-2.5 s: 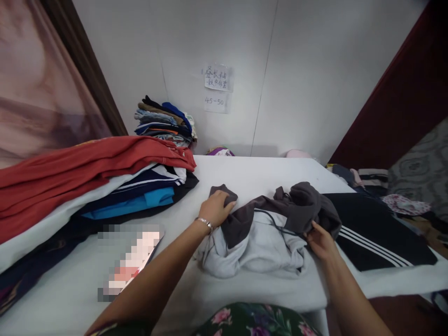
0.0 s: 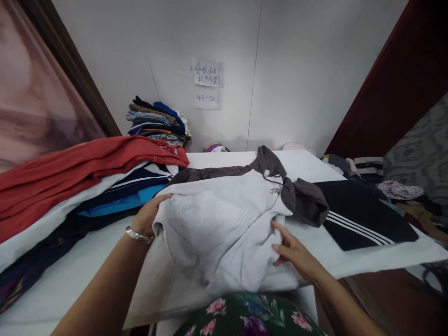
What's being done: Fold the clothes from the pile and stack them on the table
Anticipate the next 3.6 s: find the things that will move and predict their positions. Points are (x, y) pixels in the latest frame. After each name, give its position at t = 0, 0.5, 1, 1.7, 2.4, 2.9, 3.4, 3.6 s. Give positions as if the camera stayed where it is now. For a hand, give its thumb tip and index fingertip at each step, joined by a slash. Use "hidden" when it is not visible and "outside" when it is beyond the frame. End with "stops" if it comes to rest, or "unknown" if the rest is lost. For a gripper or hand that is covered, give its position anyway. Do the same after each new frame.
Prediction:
white hoodie with dark gray sleeves and hood: (231, 217) (241, 217) (246, 213) (245, 223) (238, 225) (233, 195) (229, 198) (231, 199)
right hand: (275, 249)/(270, 224) (286, 181)/(286, 176) (279, 178)/(282, 173) (304, 208)/(300, 201) (235, 196)/(237, 193) (269, 138)/(268, 137) (252, 185)/(249, 183) (277, 209)/(272, 203)

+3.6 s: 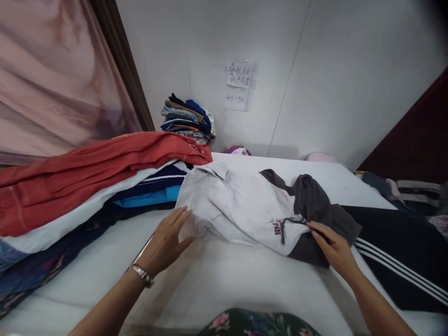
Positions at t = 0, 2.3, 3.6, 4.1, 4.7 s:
white hoodie with dark gray sleeves and hood: (255, 210) (258, 213) (260, 216) (262, 220) (256, 204)
left hand: (191, 235)/(193, 212) (175, 213)/(179, 210) (156, 240)/(157, 238) (171, 239)/(164, 246) (185, 207)/(180, 209)

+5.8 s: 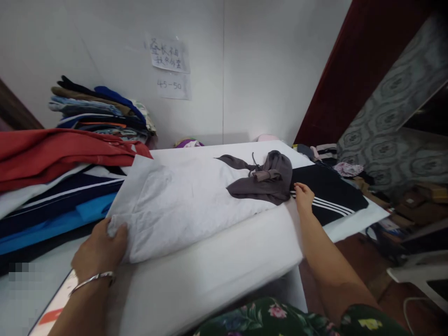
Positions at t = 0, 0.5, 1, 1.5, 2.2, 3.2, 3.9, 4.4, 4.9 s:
left hand: (127, 221)/(107, 221) (130, 223)/(108, 219) (113, 223)/(95, 219) (124, 228)/(105, 224) (121, 229)/(107, 224) (122, 228)/(111, 219) (124, 229)/(116, 219) (127, 225)/(115, 218) (125, 229)/(115, 229)
right hand: (296, 185)/(294, 182) (284, 197)/(285, 188) (292, 196)/(287, 195) (292, 203)/(288, 200) (286, 202)/(286, 202) (291, 199)/(291, 202) (244, 200)/(239, 196) (235, 202)/(236, 199) (235, 202)/(235, 199)

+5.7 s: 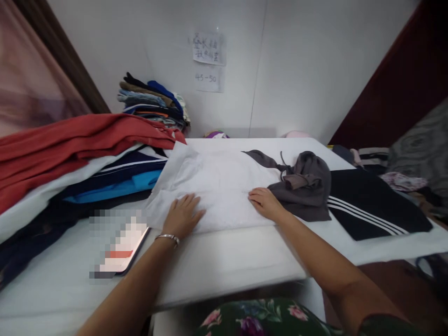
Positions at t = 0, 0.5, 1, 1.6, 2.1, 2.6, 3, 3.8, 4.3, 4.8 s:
white hoodie with dark gray sleeves and hood: (239, 189) (238, 186) (239, 186) (241, 190) (243, 188) (247, 186) (251, 187) (248, 185) stops
left hand: (203, 210)/(201, 199) (201, 210)/(200, 198) (202, 209)/(199, 197) (212, 211)/(212, 199) (226, 225)/(231, 206) (242, 188)/(246, 185) (273, 130)/(276, 129) (186, 180)/(191, 177) (172, 210)/(183, 207) (170, 217)/(183, 214)
right hand: (252, 201)/(247, 201) (309, 188)/(300, 174) (313, 173)/(314, 180) (264, 193)/(261, 186) (243, 215)/(240, 211) (263, 225)/(257, 213) (273, 205)/(270, 192) (274, 207)/(267, 200) (289, 218)/(287, 217) (312, 222)/(304, 217)

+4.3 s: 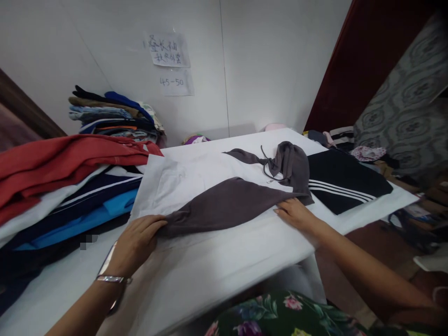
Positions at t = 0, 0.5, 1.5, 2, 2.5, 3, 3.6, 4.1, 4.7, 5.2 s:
left hand: (155, 230)/(167, 224) (156, 238)/(170, 231) (217, 182)/(218, 185) (228, 202)/(228, 191) (228, 203)/(228, 191) (198, 211)/(191, 200) (167, 213)/(161, 220) (187, 205)/(182, 199) (198, 206)/(191, 198) (199, 207)/(192, 198)
right hand: (276, 210)/(274, 209) (296, 209)/(289, 205) (257, 201)/(256, 190) (256, 200)/(255, 189) (231, 200)/(227, 188) (234, 200)/(229, 189) (235, 199)/(231, 188) (236, 199)/(232, 190) (236, 184)/(233, 177) (227, 149)/(227, 151)

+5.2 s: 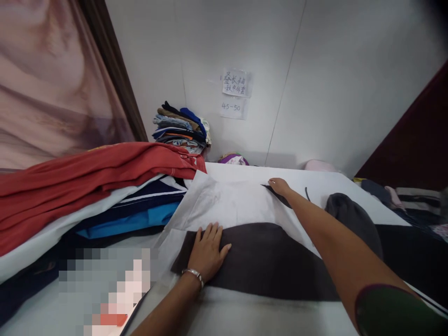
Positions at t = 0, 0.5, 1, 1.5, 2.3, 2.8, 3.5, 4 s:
white hoodie with dark gray sleeves and hood: (262, 233) (264, 237) (265, 242) (269, 244) (269, 235) (262, 232) (268, 233) (268, 233)

